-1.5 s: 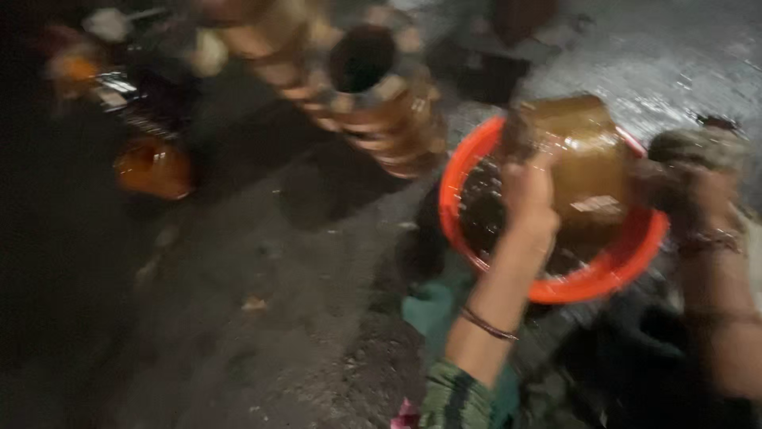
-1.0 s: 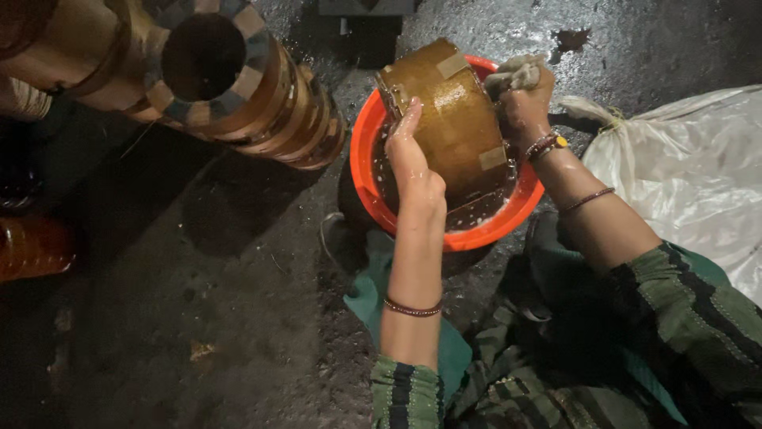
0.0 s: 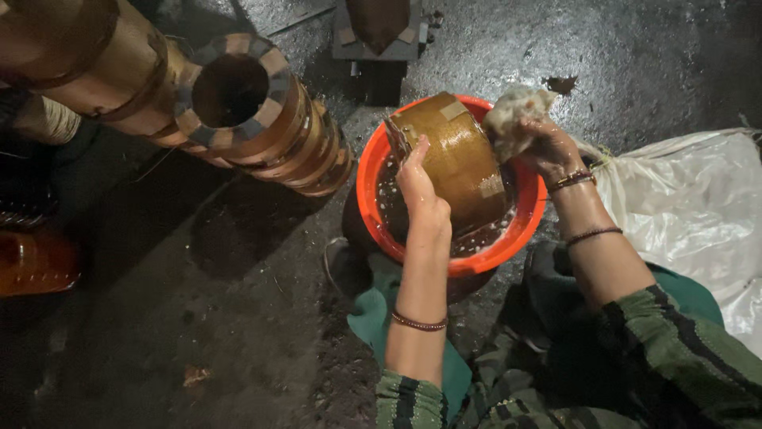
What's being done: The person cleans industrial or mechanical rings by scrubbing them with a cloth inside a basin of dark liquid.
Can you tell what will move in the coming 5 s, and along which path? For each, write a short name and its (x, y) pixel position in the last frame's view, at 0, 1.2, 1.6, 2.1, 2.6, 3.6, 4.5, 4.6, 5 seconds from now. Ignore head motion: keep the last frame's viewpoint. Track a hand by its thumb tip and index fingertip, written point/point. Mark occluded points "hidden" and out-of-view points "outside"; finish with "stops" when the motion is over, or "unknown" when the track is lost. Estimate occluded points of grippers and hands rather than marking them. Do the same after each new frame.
brown taped ring: (450, 164) (466, 153) (457, 149) (477, 159) (498, 147) (471, 98) (481, 167) (471, 156) (455, 120)
off-white scrubbing cloth: (514, 117) hidden hidden (545, 137) (525, 58) (513, 125) (526, 90) (513, 89) (530, 100)
left hand: (424, 140)/(422, 131) (436, 131)/(445, 125) (427, 127)/(437, 121) (437, 119)/(452, 114) (447, 113)/(469, 110) (424, 120)/(441, 94) (459, 140)/(453, 154) (455, 136)/(455, 157) (393, 101)/(416, 97)
right hand: (528, 120)/(515, 99) (508, 151)/(499, 140) (493, 164)/(483, 149) (531, 130)/(552, 128) (504, 47)/(498, 51) (497, 131)/(489, 124) (497, 122)/(510, 86) (493, 123)/(501, 96) (501, 105)/(515, 106)

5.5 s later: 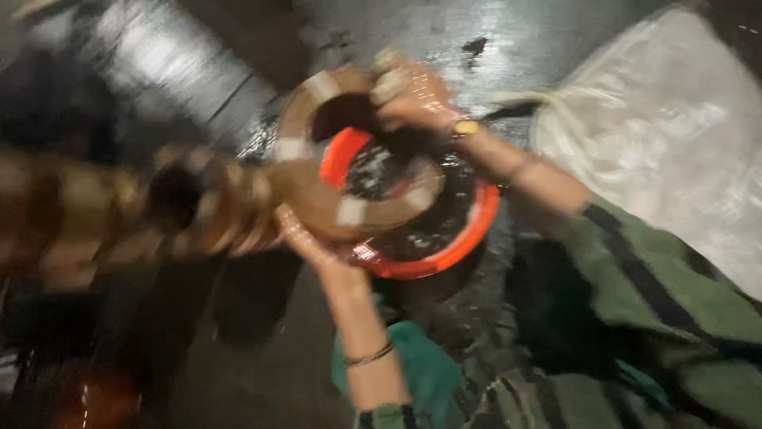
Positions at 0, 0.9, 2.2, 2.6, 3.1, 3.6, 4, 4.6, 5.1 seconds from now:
brown taped ring: (355, 155) (715, 145) (703, 134) stops
off-white scrubbing cloth: (388, 79) outside (440, 140) (411, 175) (433, 161) (440, 171) (426, 188) (450, 146) (456, 162)
left hand: (278, 214)/(294, 186) (738, 174)/(682, 138) (427, 170)/(421, 156) (408, 175)/(408, 155) (489, 177)/(393, 159) (428, 189)/(405, 161) (368, 202)/(392, 157) (440, 128)/(429, 139) (464, 154)/(457, 155)
right hand: (375, 122)/(382, 104) outside (447, 118)/(439, 91) (428, 180)/(398, 142) (435, 139)/(426, 133) (513, 153)/(461, 161) (437, 194)/(424, 177) (451, 103)/(447, 118) (426, 142)/(428, 148)

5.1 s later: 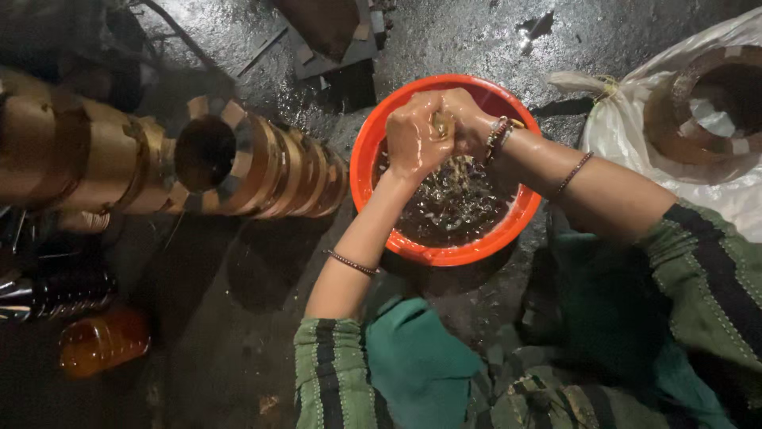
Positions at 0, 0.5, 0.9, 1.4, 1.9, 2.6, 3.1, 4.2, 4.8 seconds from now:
off-white scrubbing cloth: (442, 125) (436, 149) (433, 165) (428, 183) (736, 152) outside outside outside outside
left hand: (445, 114)/(437, 114) (462, 179)/(454, 186) (455, 212)/(442, 222) (389, 155)/(408, 155) (375, 170)/(374, 156) (451, 198)/(453, 198) (682, 167)/(643, 150) (704, 161)/(736, 129) (660, 143)/(676, 105)
right hand: (419, 103)/(421, 109) (422, 173)/(408, 162) (414, 148)/(398, 161) (428, 171)/(407, 151) (698, 174)/(727, 135) outside outside outside outside

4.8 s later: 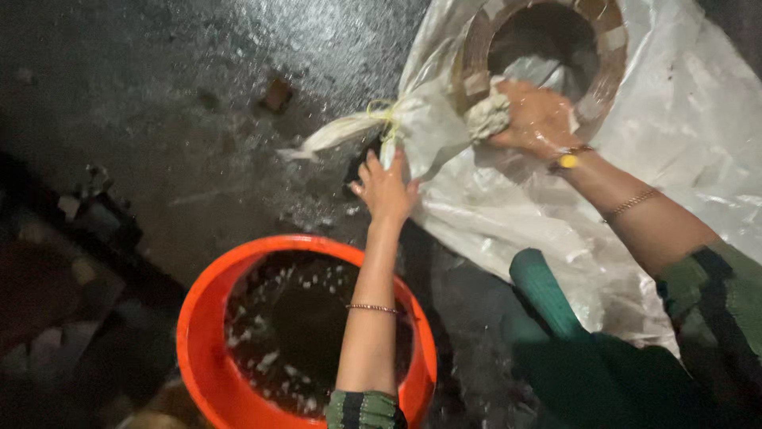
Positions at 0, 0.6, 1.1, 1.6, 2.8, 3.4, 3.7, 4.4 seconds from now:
off-white scrubbing cloth: (488, 116) (363, 253) (260, 367) (222, 405) (325, 307) (318, 305) (287, 358) (281, 333)
brown taped ring: outside outside outside outside outside (329, 396) (338, 367) (325, 375)
left hand: (414, 186)/(399, 148) outside outside outside outside (308, 402)/(326, 418) (295, 376)/(321, 379) (290, 382)/(318, 380)
right hand: (483, 138)/(499, 86) (321, 236)/(302, 203) (253, 377)/(231, 348) (233, 417)/(208, 398) (332, 316)/(326, 298) (323, 310)/(313, 301) (300, 370)/(284, 350) (287, 335)/(273, 331)

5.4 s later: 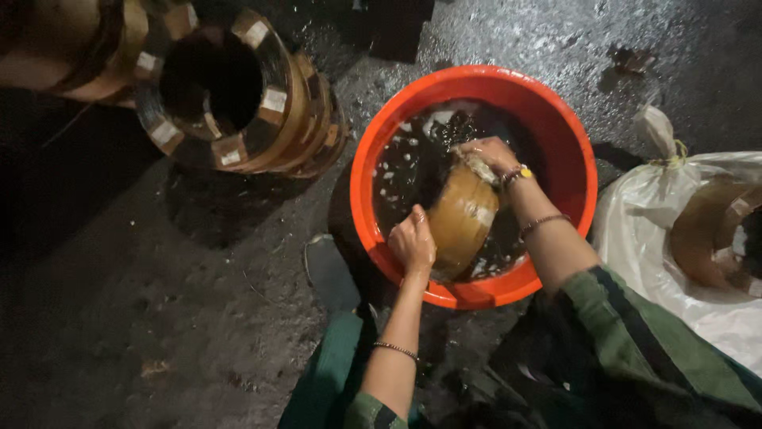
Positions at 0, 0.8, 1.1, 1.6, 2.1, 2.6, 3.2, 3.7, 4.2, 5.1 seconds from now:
off-white scrubbing cloth: (474, 161) (480, 184) (507, 132) (489, 188) (509, 149) (491, 187) (485, 151) (469, 141) (476, 133) (482, 120)
brown taped ring: (460, 217) (487, 211) (488, 196) (496, 188) (486, 205) (494, 194) (484, 201) (467, 206) (468, 202) (483, 179)
left hand: (418, 206)/(425, 215) (444, 181)/(444, 197) (462, 177)/(453, 193) (466, 167)/(450, 194) (432, 206)/(438, 220) (440, 180)/(448, 196) (450, 197)/(445, 206) (426, 213)/(424, 225) (437, 187)/(433, 203) (457, 176)/(454, 192)
right hand: (463, 150)/(463, 152) (465, 201)/(469, 177) (498, 140)/(499, 130) (475, 208)/(484, 183) (502, 130)/(505, 140) (471, 222)/(476, 189) (473, 141)/(486, 144) (481, 156)/(474, 135) (495, 149)/(483, 132) (467, 130)/(478, 125)

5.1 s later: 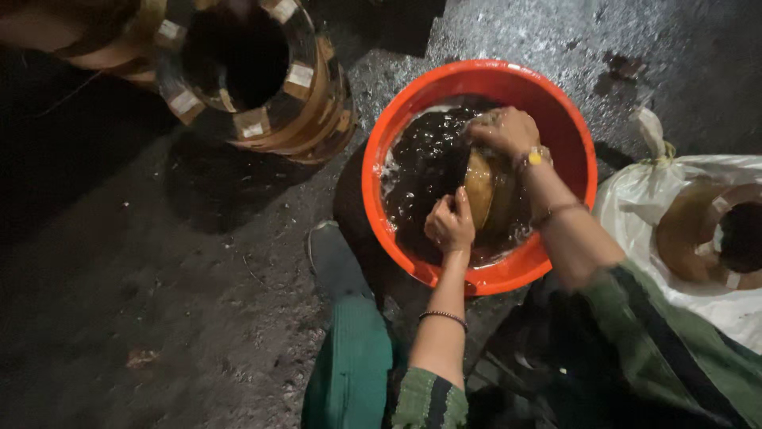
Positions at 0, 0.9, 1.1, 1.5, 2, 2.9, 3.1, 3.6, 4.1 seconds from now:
off-white scrubbing cloth: (486, 124) (503, 151) (514, 151) (490, 199) (500, 152) (495, 137) (492, 147) (475, 203) (497, 138)
brown taped ring: (488, 191) (491, 215) (495, 212) (493, 220) (489, 221) (488, 222) (488, 226) (493, 200) (485, 198)
left hand: (460, 187)/(457, 201) (450, 223)/(450, 228) (455, 231)/(447, 222) (451, 202)/(453, 215) (454, 217)/(448, 231) (438, 219)/(445, 219) (432, 235)/(441, 231) (441, 188)/(439, 212) (461, 186)/(446, 204)
right hand: (470, 135)/(481, 128) (492, 146)/(489, 141) (494, 142)/(488, 138) (472, 223)/(488, 191) (484, 177)/(496, 158) (486, 153)/(491, 145) (479, 144)/(482, 141) (467, 219)/(483, 193) (496, 132)/(499, 131)

